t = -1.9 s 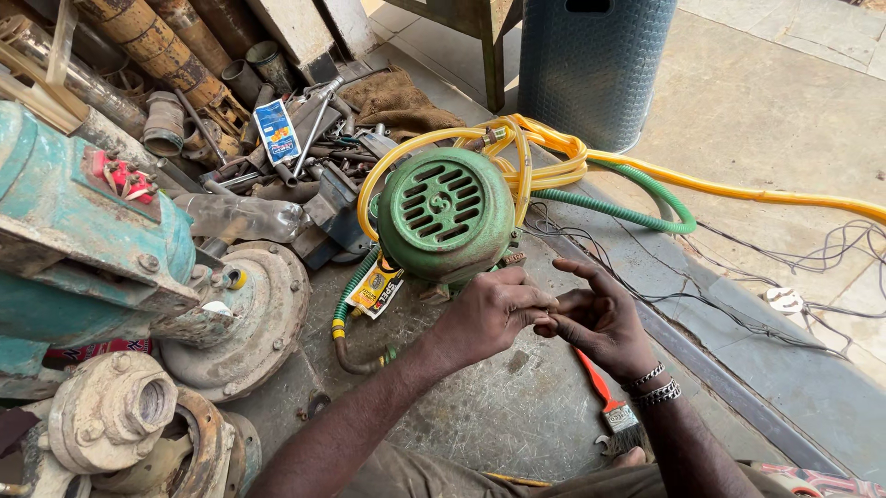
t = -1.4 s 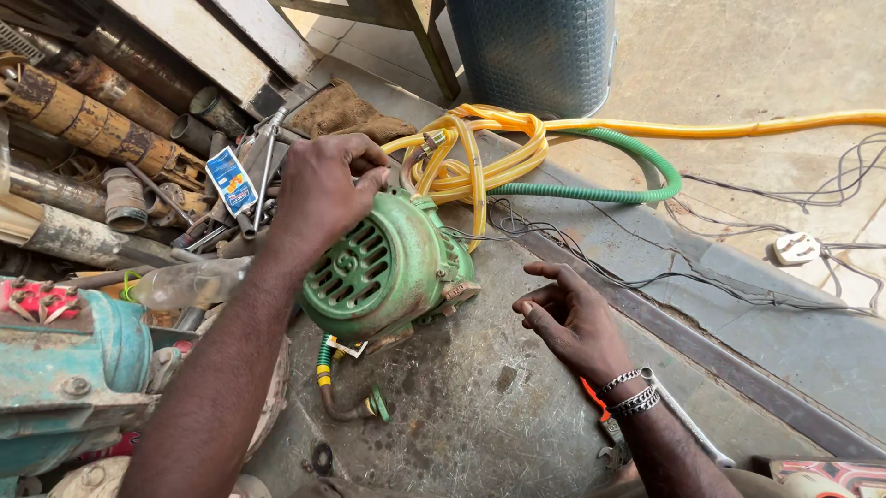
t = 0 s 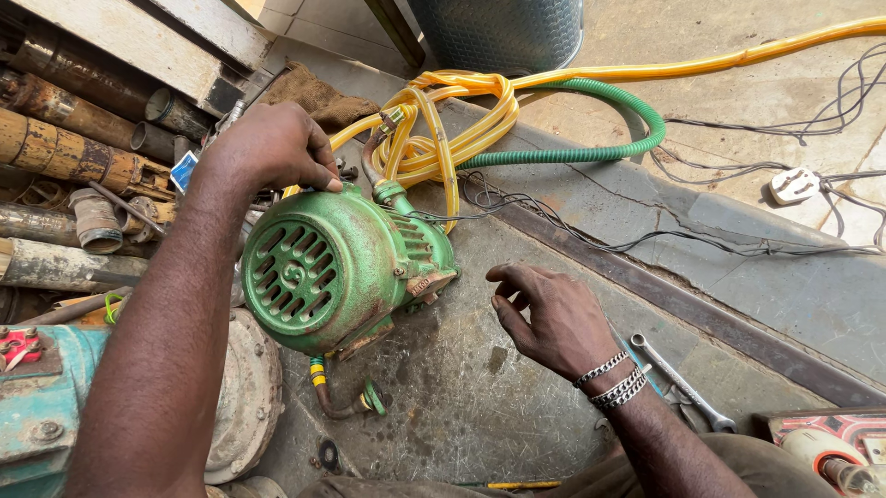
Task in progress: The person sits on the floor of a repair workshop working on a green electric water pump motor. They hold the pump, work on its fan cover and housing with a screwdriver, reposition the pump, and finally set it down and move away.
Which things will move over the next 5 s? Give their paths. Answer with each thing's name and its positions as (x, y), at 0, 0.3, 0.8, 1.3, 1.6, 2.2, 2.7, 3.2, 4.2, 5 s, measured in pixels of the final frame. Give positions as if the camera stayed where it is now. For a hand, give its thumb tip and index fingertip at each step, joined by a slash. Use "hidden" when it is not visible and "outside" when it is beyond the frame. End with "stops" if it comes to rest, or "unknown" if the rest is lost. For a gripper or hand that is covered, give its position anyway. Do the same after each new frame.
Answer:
screwdriver with green handle and yellow shaft: (515, 486) (515, 486) (515, 486) (515, 486) (515, 486) (559, 475) (532, 411) (402, 378) (153, 73) (181, 92)
left hand: (336, 194)/(329, 174) (351, 180)/(332, 166) (325, 187)/(310, 174) (330, 182)/(310, 169) (435, 253)/(419, 252) (541, 446)/(542, 447) (525, 426)/(525, 412) (367, 391)/(350, 375) (314, 171)/(312, 152) (320, 171)/(310, 161)
right hand: (496, 302)/(493, 282) (494, 310)/(491, 290) (493, 315)/(491, 291) (496, 313)/(494, 291) (572, 248)/(573, 226) (572, 249)/(578, 224) (568, 250)/(573, 225) (505, 373)/(488, 346) (59, 101)/outside (140, 132)/(31, 28)

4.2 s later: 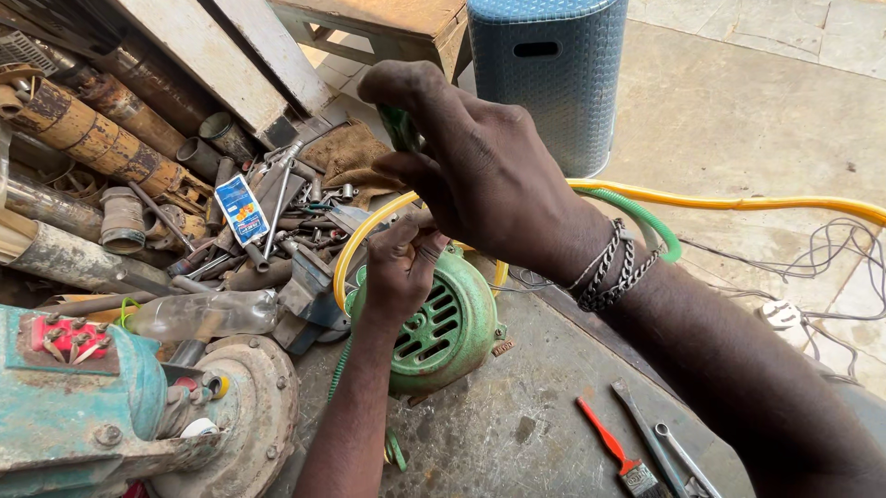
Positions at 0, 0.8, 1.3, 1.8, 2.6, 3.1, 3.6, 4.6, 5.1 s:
screwdriver with green handle and yellow shaft: (406, 149) (402, 160) (397, 170) hidden hidden hidden hidden (407, 207) (439, 199)
left hand: (445, 234)/(449, 220) (446, 235)/(442, 226) (441, 241)/(436, 232) (439, 235)/(434, 232) (431, 238)/(424, 237) (444, 237)/(436, 227) (438, 228)/(435, 228) (452, 210)/(454, 213) (460, 210)/(457, 206)
right hand: (382, 168)/(389, 93) (398, 193)/(383, 116) (392, 196)/(372, 131) (399, 231)/(367, 166) (400, 223)/(366, 166) (397, 213)/(383, 135) (397, 211)/(358, 157) (406, 163)/(457, 119) unknown

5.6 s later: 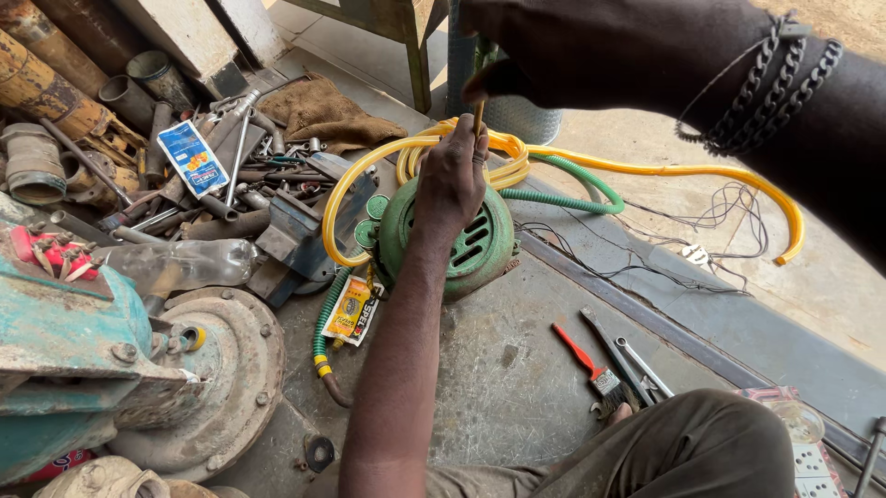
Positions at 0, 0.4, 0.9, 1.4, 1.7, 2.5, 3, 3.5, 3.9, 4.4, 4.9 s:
screwdriver with green handle and yellow shaft: (479, 113) (477, 119) (476, 121) (483, 123) (510, 128) (559, 196) (554, 202) stops
left hand: (485, 134)/(477, 135) (480, 138)/(476, 134) (478, 139)/(473, 129) (484, 140)/(477, 142) (513, 155)/(510, 142) (551, 221)/(549, 212) (547, 223)/(541, 217) (554, 221)/(546, 218) stops
right hand: (495, 90)/(493, 44) (471, 66)/(513, 48) (475, 78)/(500, 46) (476, 89)/(499, 54) (539, 77)/(554, 67) (589, 170)/(617, 147) (584, 182)/(606, 157) (586, 173)/(629, 157) (586, 192)/(631, 161) (599, 173)/(637, 156) (583, 180)/(612, 161)

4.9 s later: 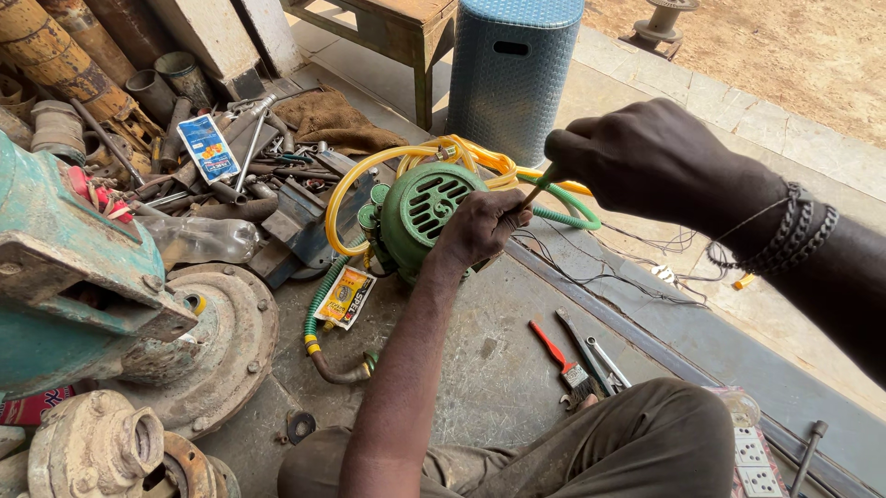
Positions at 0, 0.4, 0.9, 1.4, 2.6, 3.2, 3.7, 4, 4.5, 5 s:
right hand: (552, 164)/(576, 151) (552, 166)/(593, 150) (562, 166)/(565, 154) (580, 172)/(556, 160) (572, 178)/(557, 164) (564, 164)/(592, 154) (561, 178)/(563, 164) (565, 183)/(568, 169) (563, 183)/(580, 166) (569, 173)/(596, 160)

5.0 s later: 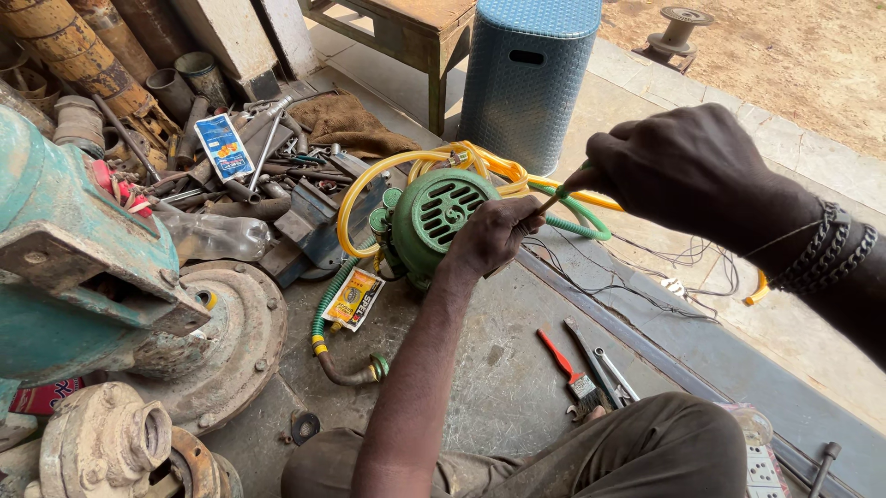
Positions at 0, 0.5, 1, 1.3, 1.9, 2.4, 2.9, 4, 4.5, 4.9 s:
screwdriver with green handle and yellow shaft: (548, 203) (540, 203) (545, 203) (545, 204) (548, 203) (545, 201) (548, 200) (544, 197) (449, 240) (441, 243)
left hand: (543, 215)/(537, 218) (546, 212)/(537, 215) (549, 219)/(542, 214) (546, 221)/(546, 211) (547, 214)/(545, 211) (545, 212)/(540, 213) (546, 212)/(544, 212) (534, 210)/(540, 199) (448, 251)/(453, 240) (444, 254)/(448, 241)
right hand: (588, 182)/(615, 170) (575, 173)/(584, 172) (580, 191)/(572, 172) (581, 189)/(573, 169) (575, 185)/(603, 170) (578, 176)/(605, 170) (586, 177)/(580, 170) (586, 173)/(585, 155) (462, 225)/(460, 203) (454, 232)/(451, 210)

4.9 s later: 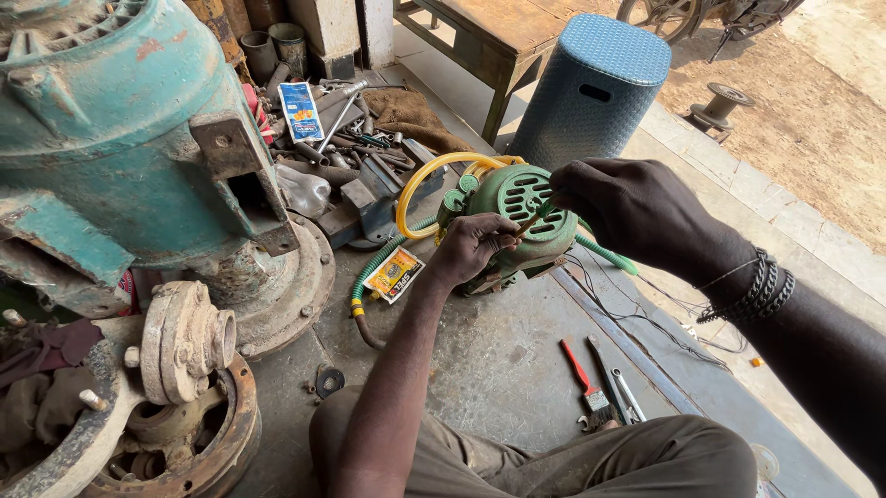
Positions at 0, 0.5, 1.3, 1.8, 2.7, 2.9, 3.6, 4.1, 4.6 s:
screwdriver with green handle and yellow shaft: (527, 224) (527, 225) (531, 223) (529, 221) (528, 220) (525, 226) (533, 225) (515, 156) (515, 157)
left hand: (515, 240)/(519, 230) (533, 244)/(525, 227) (526, 236)/(528, 217) (527, 231)/(532, 220) (524, 237)/(528, 225) (520, 239)/(529, 223) (526, 238)/(530, 225) (508, 176)/(514, 162) (510, 175)/(517, 163)
right hand: (562, 207)/(562, 189) (554, 219)/(586, 201) (561, 196)/(564, 192) (556, 207)/(558, 190) (547, 217)/(557, 195) (555, 206)/(594, 206) (548, 200)/(588, 200) (532, 139)/(546, 121) (533, 130)/(550, 118)

